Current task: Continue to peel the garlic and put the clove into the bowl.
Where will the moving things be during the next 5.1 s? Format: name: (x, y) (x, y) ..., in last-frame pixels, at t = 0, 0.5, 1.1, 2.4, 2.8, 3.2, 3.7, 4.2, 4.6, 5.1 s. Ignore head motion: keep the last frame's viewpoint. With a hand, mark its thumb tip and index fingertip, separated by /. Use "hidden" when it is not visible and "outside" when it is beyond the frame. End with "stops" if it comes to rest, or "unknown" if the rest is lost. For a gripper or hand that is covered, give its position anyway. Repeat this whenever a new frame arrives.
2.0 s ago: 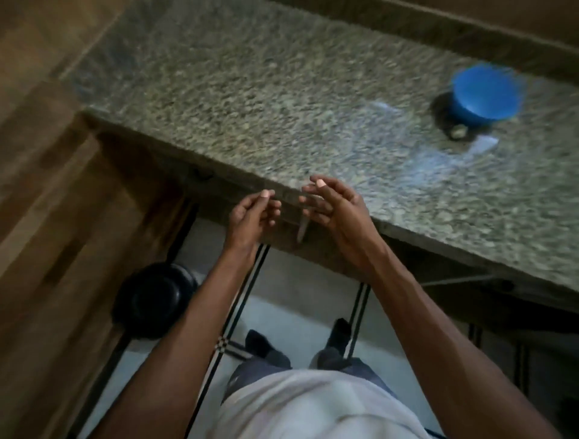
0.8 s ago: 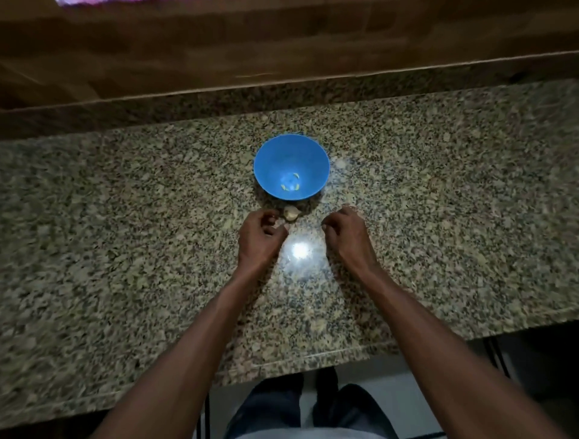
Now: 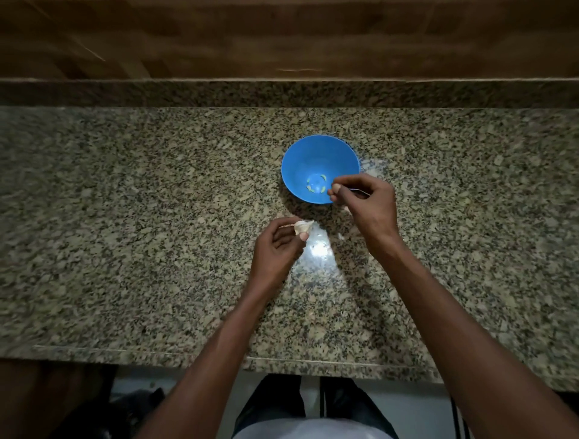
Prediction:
garlic bulb: (303, 227) (319, 246) (317, 247) (316, 239) stops
garlic clove: hidden hidden hidden (310, 262) (313, 265) (325, 261) (326, 259) (327, 256) (328, 263) (323, 262)
left hand: (306, 235)/(298, 222) (315, 253)/(306, 242) (315, 250)/(308, 244) (308, 267)/(304, 263) (309, 265)/(310, 265) (296, 261)/(293, 247) stops
right hand: (336, 188)/(337, 182) (326, 248)/(320, 236) (314, 249)/(314, 236) (312, 262)/(312, 258) (318, 265)/(314, 260) (331, 263)/(324, 257) (328, 267)/(327, 276) (329, 254)/(325, 246) (334, 264)/(329, 263) (336, 255)/(331, 269)

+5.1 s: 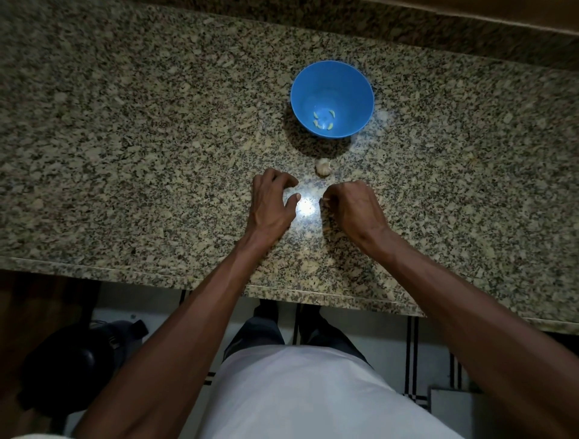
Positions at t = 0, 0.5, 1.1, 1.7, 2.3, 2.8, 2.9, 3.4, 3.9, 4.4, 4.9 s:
garlic clove: (324, 200) (325, 201) (318, 196) (316, 201) (336, 189) (331, 200) (332, 200) hidden hidden hidden (324, 200)
left hand: (297, 194)/(293, 185) (298, 195)/(294, 185) (313, 198)/(315, 189) (309, 202)/(314, 199) (302, 202)/(289, 174) (302, 202)/(289, 175) (302, 202)/(289, 175) (303, 202)/(290, 175) (302, 202)/(289, 175) (302, 202)/(289, 176) (314, 196)/(319, 189)
right hand: (338, 194)/(332, 208) (336, 201)/(329, 206) (324, 196)/(322, 192) (319, 201)/(320, 198) (351, 192)/(339, 182) (335, 198)/(334, 207) (339, 196)/(337, 205) (331, 198)/(333, 209) (330, 201)/(333, 210) (334, 201)/(331, 207) (329, 202)/(327, 196)

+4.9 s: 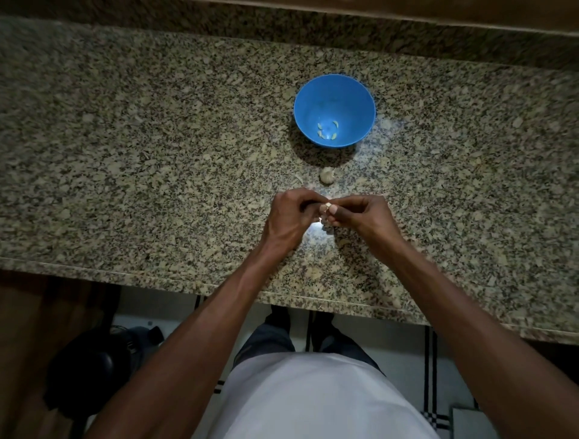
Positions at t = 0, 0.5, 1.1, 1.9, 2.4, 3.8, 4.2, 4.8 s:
left hand: (317, 204)/(322, 197) (320, 204)/(317, 199) (323, 202)/(323, 200) (323, 200)/(321, 203) (324, 200)/(322, 198) (323, 205)/(332, 205) (320, 210)/(327, 209) (329, 207)/(324, 200)
right hand: (331, 209)/(330, 204) (332, 208)/(327, 206) (336, 198)/(334, 202) (328, 206)/(327, 201) (327, 210)/(328, 206) (336, 201)/(329, 196) (334, 206)/(328, 201) (334, 207)/(331, 203)

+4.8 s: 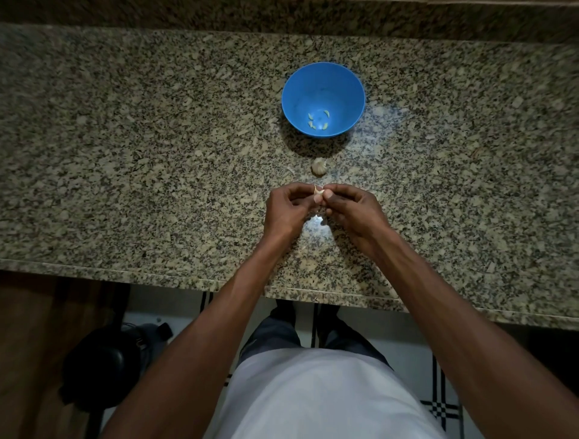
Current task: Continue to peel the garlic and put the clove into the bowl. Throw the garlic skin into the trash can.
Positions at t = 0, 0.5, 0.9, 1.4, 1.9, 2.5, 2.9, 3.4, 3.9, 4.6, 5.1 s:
garlic clove: (319, 193) (322, 198) (330, 200) (359, 180) (365, 185) hidden hidden hidden hidden hidden hidden
papery garlic skin: hidden (314, 199) (323, 199) (286, 184) (261, 188) (172, 243) (52, 400) outside outside outside outside
left hand: (319, 198)/(314, 191) (313, 208)/(315, 200) (324, 210)/(331, 206) (286, 184)/(281, 179) (262, 189)/(259, 183) (173, 245)/(168, 245) (63, 401)/(55, 401) outside outside outside outside
right hand: (324, 198)/(323, 193) (328, 200)/(325, 194) (337, 204)/(333, 200) (364, 184)/(358, 175) (290, 176)/(290, 182) (216, 210)/(203, 208) (53, 349)/(47, 357) outside outside outside outside/(11, 427)

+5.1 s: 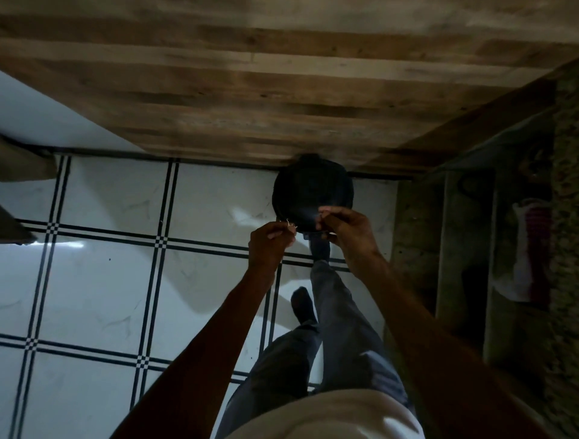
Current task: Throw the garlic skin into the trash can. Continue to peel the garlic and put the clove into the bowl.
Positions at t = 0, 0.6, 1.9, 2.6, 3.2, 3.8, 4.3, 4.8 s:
left hand: (294, 233)/(294, 231) (308, 213)/(305, 219) outside outside outside outside outside outside
right hand: (323, 213)/(322, 214) (316, 211)/(313, 206) outside outside outside outside outside outside

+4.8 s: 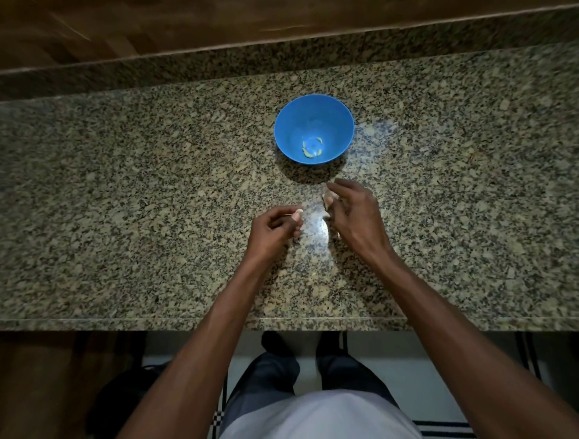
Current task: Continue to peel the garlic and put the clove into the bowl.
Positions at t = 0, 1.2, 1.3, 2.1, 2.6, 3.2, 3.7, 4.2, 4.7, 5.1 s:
garlic clove: (299, 214) (330, 229) (334, 229) (335, 227) (335, 225) (328, 226) (330, 230) (329, 236) (332, 230) (330, 235)
left hand: (300, 216)/(299, 209) (313, 232)/(312, 228) (302, 233)/(303, 223) (307, 231)/(303, 221) (317, 233)/(316, 223) (320, 226)/(323, 222) (326, 231)/(323, 227) (327, 239)/(325, 240) (328, 232)/(326, 226) (322, 229)/(327, 225)
right hand: (329, 196)/(327, 185) (333, 232)/(332, 225) (339, 231)/(336, 232) (338, 227)/(341, 238) (339, 229)/(337, 226) (329, 231)/(332, 227) (334, 231)/(335, 227) (338, 239)/(336, 238) (334, 231)/(337, 230) (335, 243)/(330, 245)

